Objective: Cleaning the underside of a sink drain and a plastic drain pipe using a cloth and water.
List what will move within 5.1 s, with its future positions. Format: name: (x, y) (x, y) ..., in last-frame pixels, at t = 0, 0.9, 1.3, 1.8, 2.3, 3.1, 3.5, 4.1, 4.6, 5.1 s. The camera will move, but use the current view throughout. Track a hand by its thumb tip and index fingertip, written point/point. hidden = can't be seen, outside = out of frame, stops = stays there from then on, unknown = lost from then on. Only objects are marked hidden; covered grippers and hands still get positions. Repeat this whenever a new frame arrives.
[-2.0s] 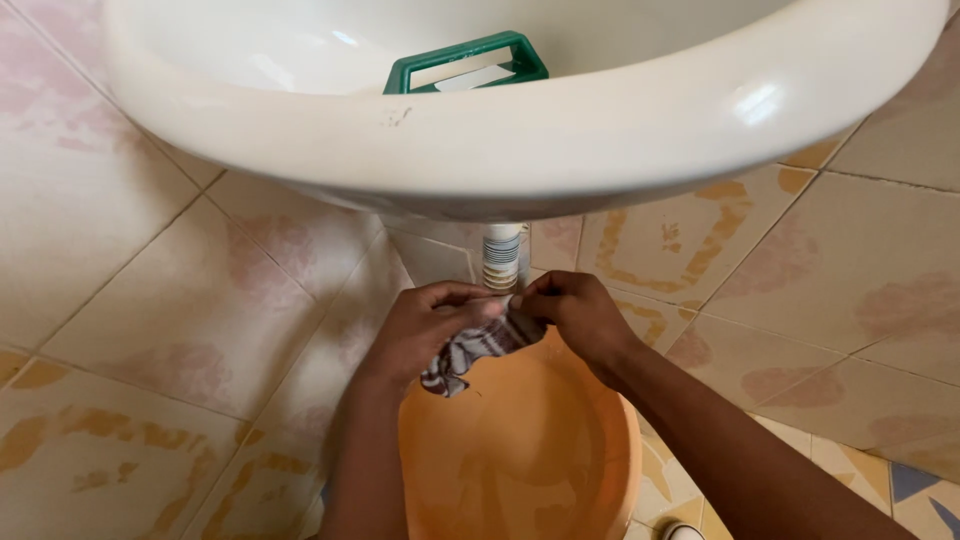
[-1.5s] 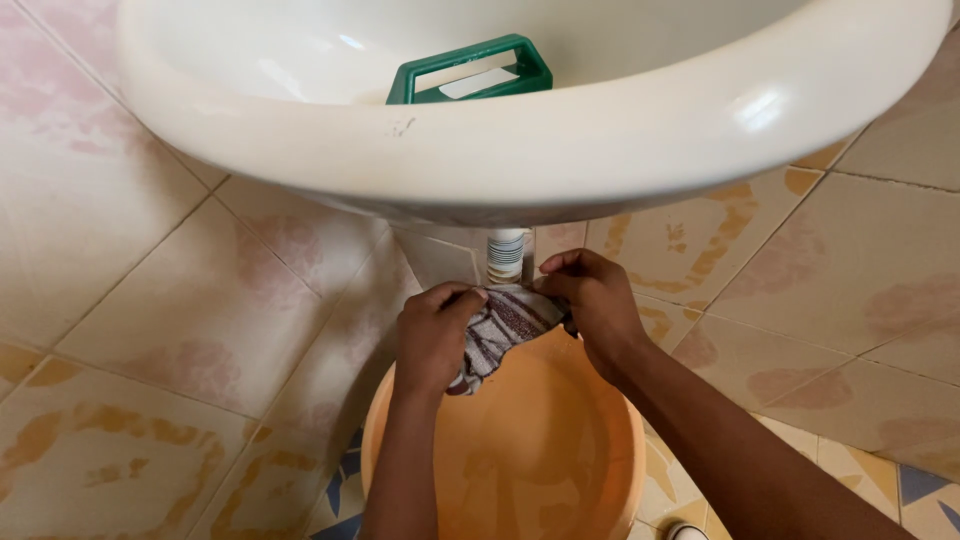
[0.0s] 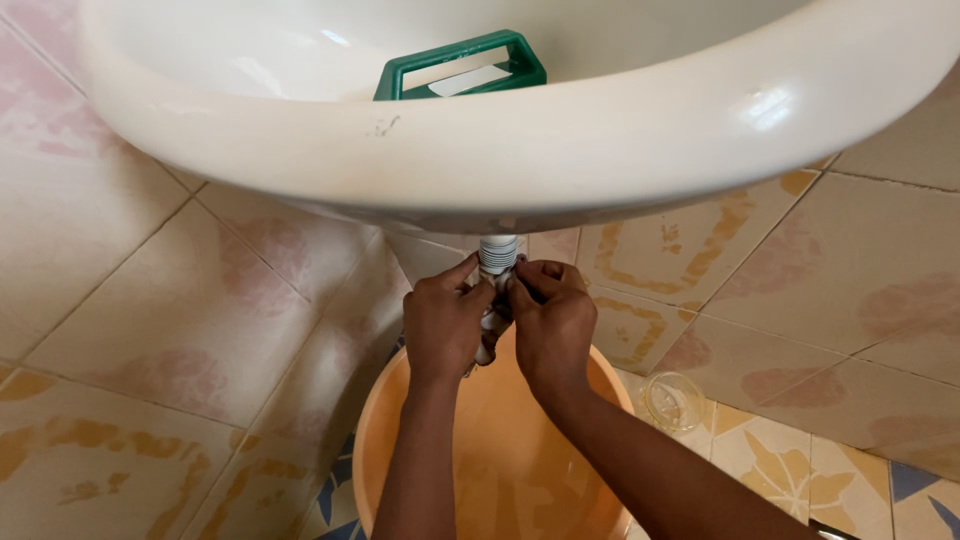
left hand: (488, 279)/(480, 249) (487, 271)/(479, 248) (488, 270)/(479, 250) (488, 302)/(474, 301) (521, 335)/(485, 328) (505, 286)/(479, 306) (504, 295)/(500, 276) (486, 279)/(467, 248) (497, 274)/(487, 253) (497, 272)/(481, 251)
right hand: (515, 281)/(520, 263) (510, 288)/(512, 267) (523, 278)/(517, 262) (565, 263)/(548, 270) (552, 262)/(534, 262) (522, 267)/(526, 268) (529, 262)/(521, 268) (522, 275)/(524, 261) (523, 267)/(538, 262) (530, 263)/(544, 263)

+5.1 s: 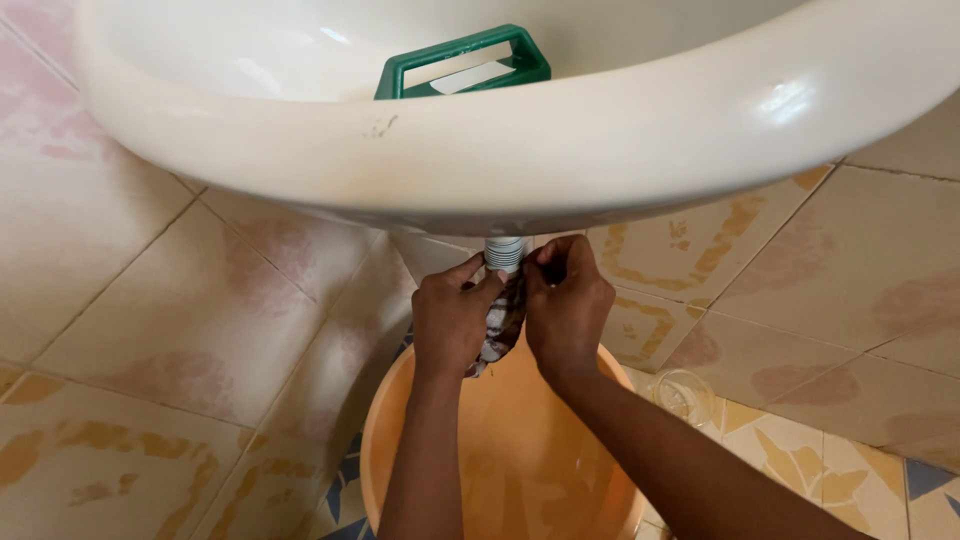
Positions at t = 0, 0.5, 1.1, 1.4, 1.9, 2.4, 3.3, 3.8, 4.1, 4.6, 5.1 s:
striped maroon and white cloth: (502, 318) (501, 324) (480, 321) (466, 314) (462, 282) (468, 302) (485, 301) (483, 273) (475, 308) (481, 318) (481, 310)
left hand: (500, 272)/(485, 251) (502, 273)/(489, 251) (484, 262)/(472, 288) (487, 276)/(476, 284) (483, 270)/(477, 256) (485, 285)/(488, 272) (494, 284)/(494, 273) (473, 274)/(481, 251) (471, 272)/(476, 251) (477, 277)/(479, 250) (483, 266)/(490, 245)
right hand: (534, 262)/(549, 262) (527, 268)/(543, 271) (521, 271)/(550, 271) (542, 279)/(554, 266) (543, 273)/(549, 257) (525, 282)/(529, 257) (525, 277)/(528, 255) (530, 282)/(532, 253) (530, 281)/(515, 254) (520, 258)/(504, 256) (534, 255)/(526, 255)

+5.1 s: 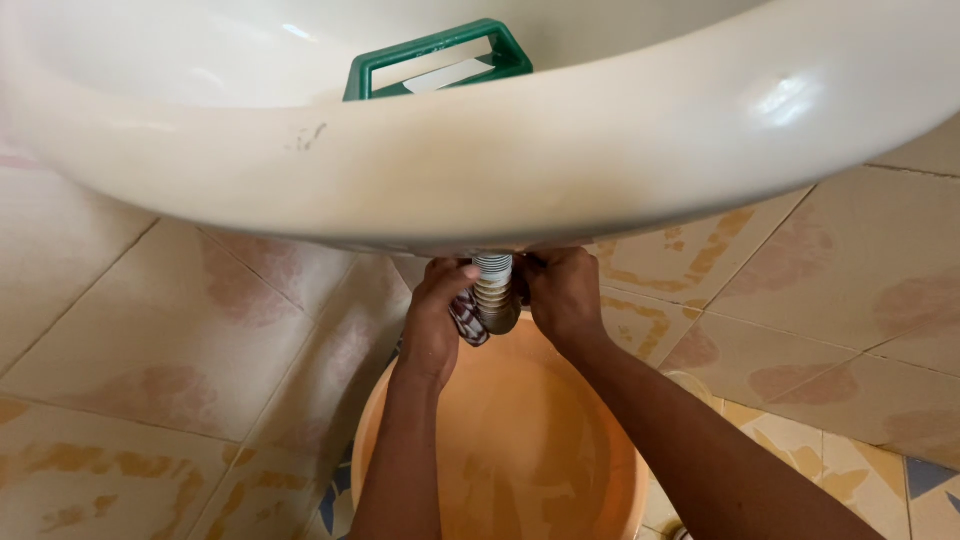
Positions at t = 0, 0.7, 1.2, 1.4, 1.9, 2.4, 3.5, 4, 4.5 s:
left hand: (469, 271)/(476, 248) (490, 274)/(481, 259) (489, 274)/(482, 260) (491, 275)/(481, 261) (492, 276)/(482, 260) (493, 276)/(485, 262) (488, 280)/(482, 265) (464, 264)/(479, 256) (458, 254)/(470, 258)
right hand: (523, 258)/(514, 258) (518, 264)/(516, 257) (527, 261)/(518, 261) (527, 267)/(518, 262) (527, 258)/(515, 258) (515, 251)/(508, 242) (526, 281)/(518, 259) (524, 286)/(512, 269) (521, 287)/(502, 265)

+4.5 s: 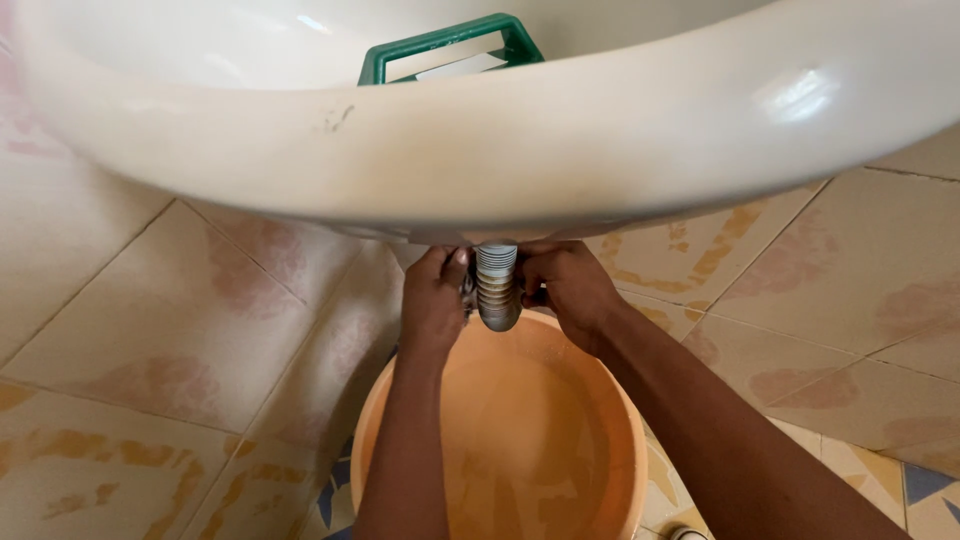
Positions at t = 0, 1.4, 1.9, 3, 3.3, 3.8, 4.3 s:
striped maroon and white cloth: (468, 295) (462, 315) (468, 329) (476, 324) (473, 325) stops
left hand: (463, 250)/(475, 255) (459, 258)/(449, 262) (482, 276)/(475, 264) (483, 270)/(477, 253) (486, 268)/(483, 250) (484, 272)/(478, 253) (488, 275)/(488, 251)
right hand: (525, 284)/(507, 262) (515, 281)/(501, 261) (506, 280)/(501, 259) (511, 279)/(504, 264) (517, 272)/(511, 260) (514, 276)/(514, 261) (529, 273)/(516, 255)

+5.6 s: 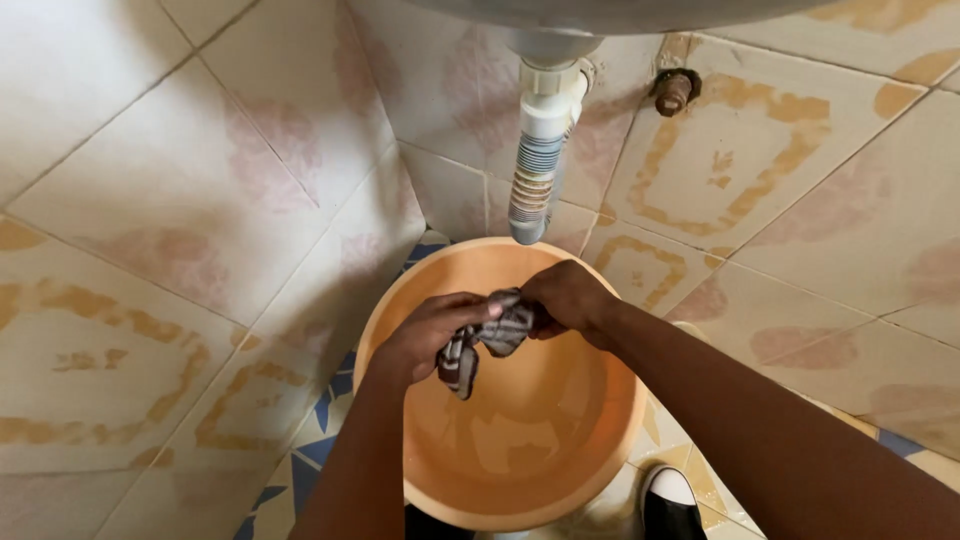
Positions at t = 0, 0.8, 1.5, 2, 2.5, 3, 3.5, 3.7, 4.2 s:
striped maroon and white cloth: (487, 334) (508, 368) (496, 318) (470, 336) (479, 335) (468, 353) (496, 347) (480, 345) (508, 386)
left hand: (493, 305)/(499, 311) (501, 359)/(486, 368) (480, 322)/(493, 327) (474, 326)/(490, 342) (484, 343)/(489, 358) (485, 331)/(501, 347) (491, 357)/(504, 370) (505, 355)/(514, 361) (480, 325)/(483, 339)
right hand: (523, 293)/(521, 308) (527, 344)/(543, 365) (499, 335)/(498, 342) (473, 348)/(491, 372) (503, 381)/(511, 344) (479, 369)/(492, 387) (526, 374)/(537, 346) (501, 367)/(499, 381) (502, 348)/(495, 385)

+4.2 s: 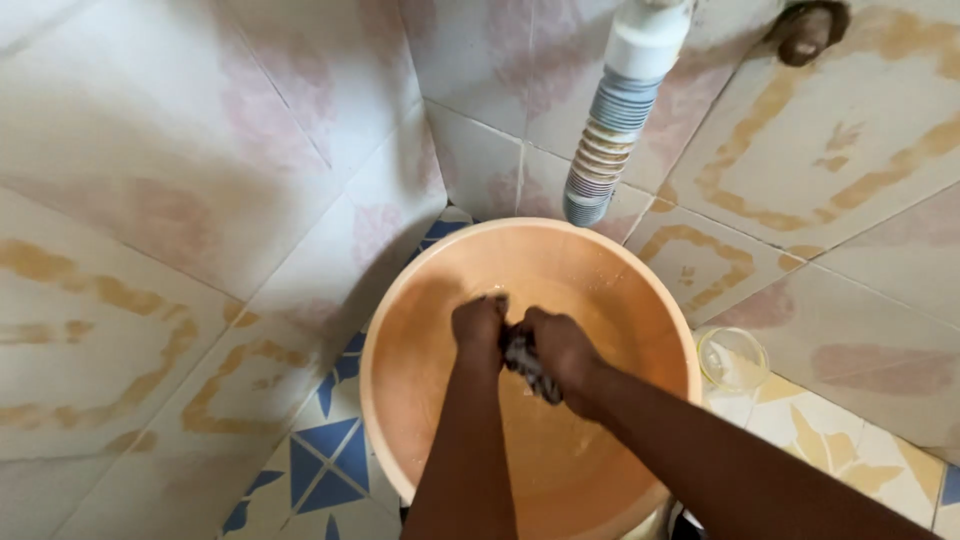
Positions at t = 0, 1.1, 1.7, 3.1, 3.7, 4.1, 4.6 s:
striped maroon and white cloth: (526, 360) (520, 316) (489, 362) (482, 363) (466, 342) (488, 357) hidden
left hand: (499, 302)/(502, 315) (478, 273)/(483, 281) (482, 309)/(497, 272) (445, 273)/(476, 297) (426, 271)/(442, 313) (463, 286)/(473, 270) (437, 302)/(444, 302)
right hand: (527, 317)/(519, 352) (523, 310)/(511, 309) (479, 326)/(476, 345) (463, 339)/(471, 368) (467, 351)/(474, 366) (487, 310)/(476, 350) (471, 328)/(474, 368)

